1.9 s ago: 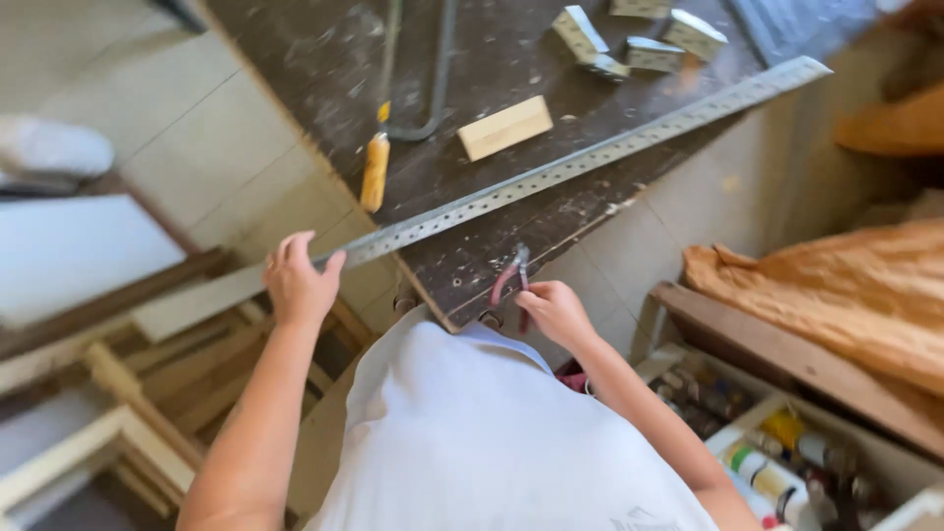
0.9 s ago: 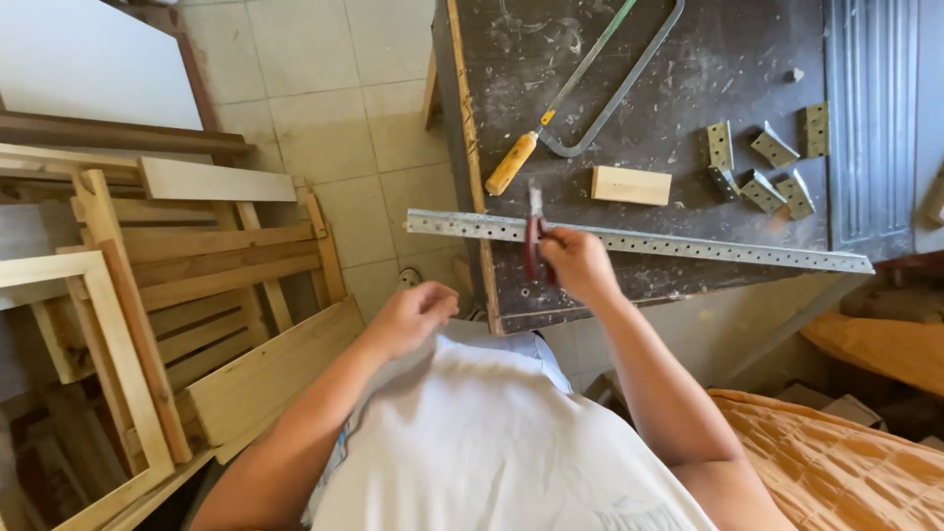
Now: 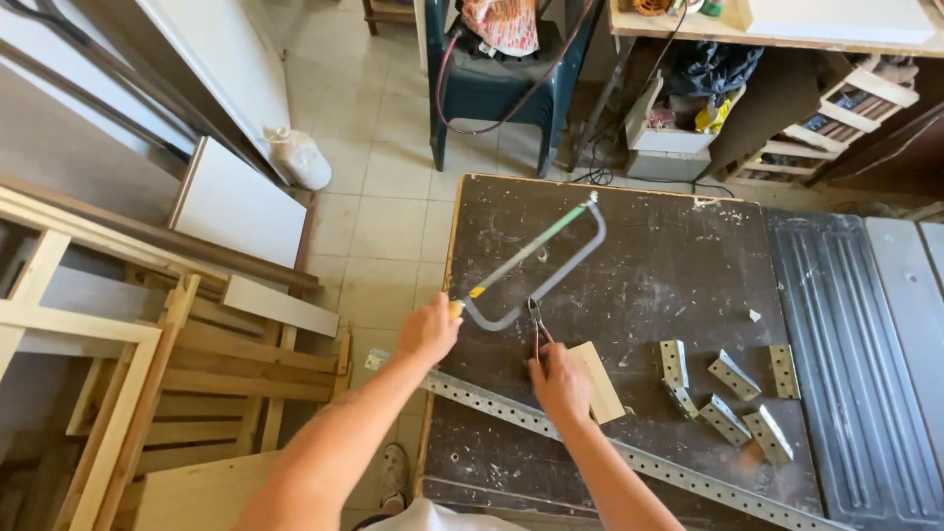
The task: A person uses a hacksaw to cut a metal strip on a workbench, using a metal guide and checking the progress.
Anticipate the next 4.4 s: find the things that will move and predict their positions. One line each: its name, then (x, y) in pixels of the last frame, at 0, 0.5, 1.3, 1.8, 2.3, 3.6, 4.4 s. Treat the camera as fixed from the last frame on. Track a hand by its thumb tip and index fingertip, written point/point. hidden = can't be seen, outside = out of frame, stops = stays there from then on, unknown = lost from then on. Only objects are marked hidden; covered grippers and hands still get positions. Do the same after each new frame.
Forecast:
hacksaw with yellow wooden handle: (534, 263) (283, 306) (226, 384) (221, 385) (228, 380) (371, 357) (385, 361)
long perforated metal strip: (619, 453) (599, 448) (559, 447) (547, 447) (554, 448) (584, 438) (572, 435)
left hand: (460, 325)/(445, 313) (297, 452)/(289, 458) outside outside outside/(228, 530) (337, 473)/(336, 460) (345, 469)/(340, 466)
right hand: (528, 369)/(538, 359) (450, 416)/(456, 389) (394, 416)/(402, 390) (379, 415)/(363, 397) (398, 414)/(380, 400) (403, 386)/(415, 364) (400, 388)/(415, 371)

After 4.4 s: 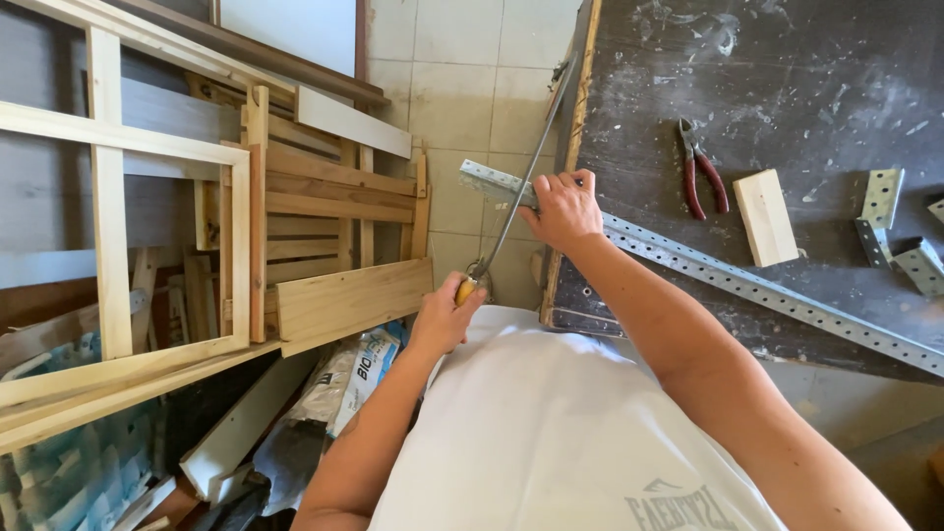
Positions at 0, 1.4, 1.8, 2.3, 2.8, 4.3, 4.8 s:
hacksaw with yellow wooden handle: (524, 184) (507, 169) (502, 165) (516, 170) (516, 170) (517, 134) (523, 142)
long perforated metal strip: (708, 267) (711, 274) (714, 272) (711, 271) (684, 257) (609, 218) (611, 224)
left hand: (483, 295)/(473, 290) (469, 282)/(469, 298) (476, 285)/(468, 297) (476, 285)/(459, 277) (471, 281)/(456, 278) (490, 248)/(469, 255) (495, 242)/(473, 249)

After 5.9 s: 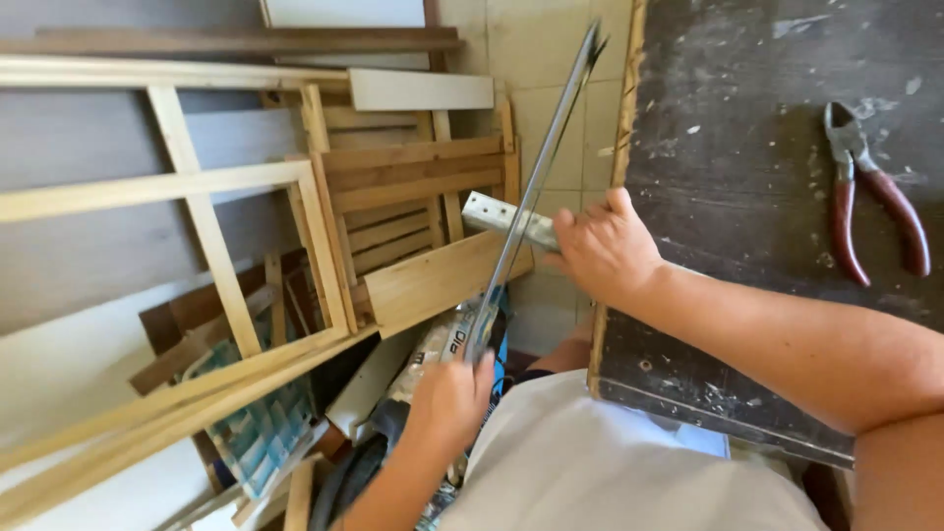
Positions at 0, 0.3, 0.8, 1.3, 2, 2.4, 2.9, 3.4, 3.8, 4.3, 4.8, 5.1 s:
hacksaw with yellow wooden handle: (534, 189) (527, 185) (525, 171) (515, 205) (524, 156) (529, 176) (526, 159) (539, 160) (522, 195) (517, 185) (519, 204) (509, 220)
long perforated metal strip: (534, 227) (680, 268) (675, 259) (676, 260) (518, 219) (683, 258) (673, 258) (680, 283) (679, 268) (677, 254) (681, 266) (676, 256)
left hand: (487, 355)/(475, 370) (488, 345)/(467, 370) (494, 336)/(472, 371) (481, 363)/(467, 385) (493, 311)/(474, 361) (488, 331)/(471, 358) (499, 312)/(476, 343) (499, 307)/(473, 340) (487, 344)/(472, 361) (482, 353)/(466, 369) (490, 361)/(469, 383) (481, 388)/(467, 410)

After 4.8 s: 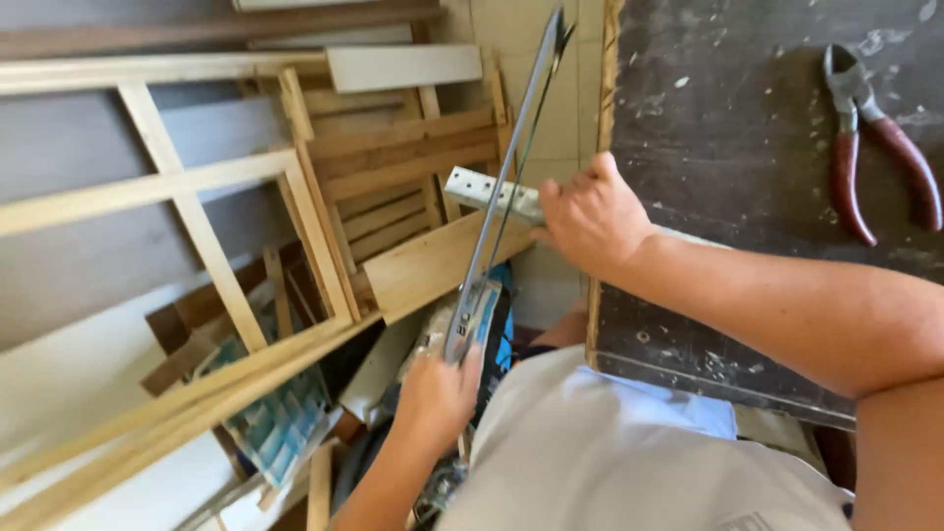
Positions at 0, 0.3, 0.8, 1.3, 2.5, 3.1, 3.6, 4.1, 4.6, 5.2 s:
hacksaw with yellow wooden handle: (509, 180) (499, 198) (493, 209) (494, 205) (503, 172) (520, 121) (522, 122) (521, 126) (525, 126) (521, 102)
left hand: (487, 344)/(468, 367) (478, 371)/(466, 394) (476, 371)/(466, 403) (472, 371)/(466, 394) (491, 334)/(468, 362) (494, 286)/(479, 301) (500, 285)/(479, 312) (500, 289)/(476, 313) (495, 285)/(479, 313) (506, 262)/(490, 278)

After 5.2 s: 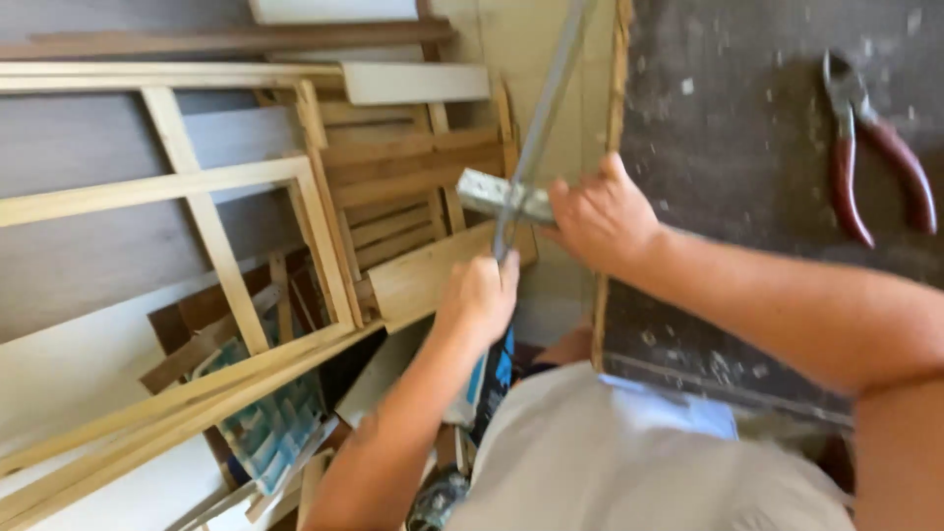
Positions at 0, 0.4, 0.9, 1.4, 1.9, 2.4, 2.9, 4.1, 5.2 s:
hacksaw with yellow wooden handle: (544, 106) (563, 100) (514, 213) (544, 148) (533, 146) (537, 141) (547, 131) (517, 208) (554, 116)
long perforated metal strip: (681, 233) (687, 240) (695, 248) (688, 246) (686, 234) (527, 218) (689, 252) (690, 243) (694, 238)
left hand: (524, 259)/(505, 277) (520, 253)/(501, 274) (467, 372)/(455, 382) (506, 307)/(483, 324) (504, 302)/(487, 322) (518, 269)/(499, 302) (511, 280)/(491, 316) (486, 345)/(466, 378) (523, 280)/(500, 312)

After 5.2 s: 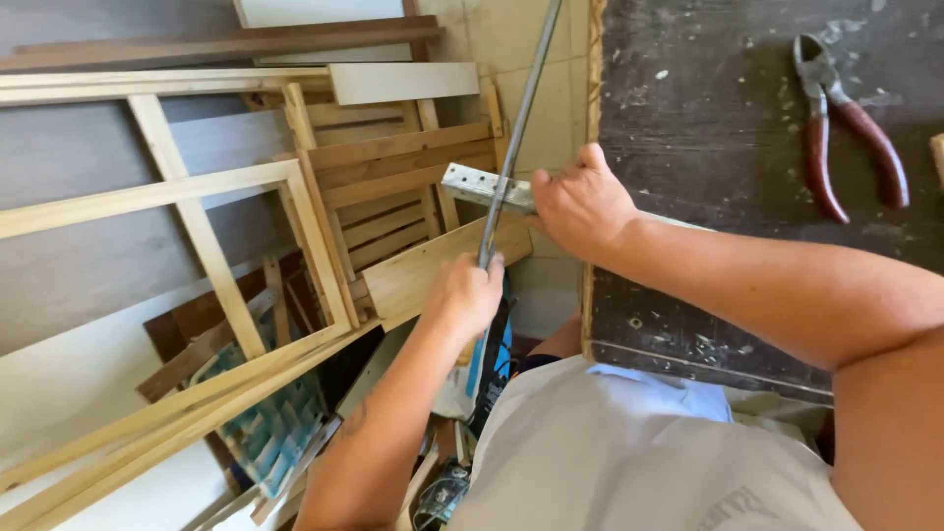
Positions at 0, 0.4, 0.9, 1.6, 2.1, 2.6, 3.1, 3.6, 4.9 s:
hacksaw with yellow wooden handle: (527, 106) (523, 133) (529, 97) (523, 110) (492, 218) (494, 231) (491, 228) (510, 171) (534, 71)
long perforated metal strip: (671, 221) (668, 232) (672, 224) (512, 205) (674, 227) (668, 230) (665, 221) (516, 184) (876, 328)
left hand: (504, 271)/(484, 305) (505, 283)/(480, 310) (496, 256)/(484, 281) (507, 250)/(494, 283) (465, 371)/(450, 395) (464, 368)/(452, 395) (468, 370)/(456, 404) (483, 326)/(472, 343) (445, 220)/(424, 227)
right hand: (533, 226)/(552, 198) (528, 226)/(550, 200) (524, 226)/(545, 199) (533, 235)/(554, 205) (527, 237)/(555, 203) (535, 232)/(555, 207) (531, 226)/(550, 198) (535, 213)/(552, 190) (526, 237)/(537, 217)

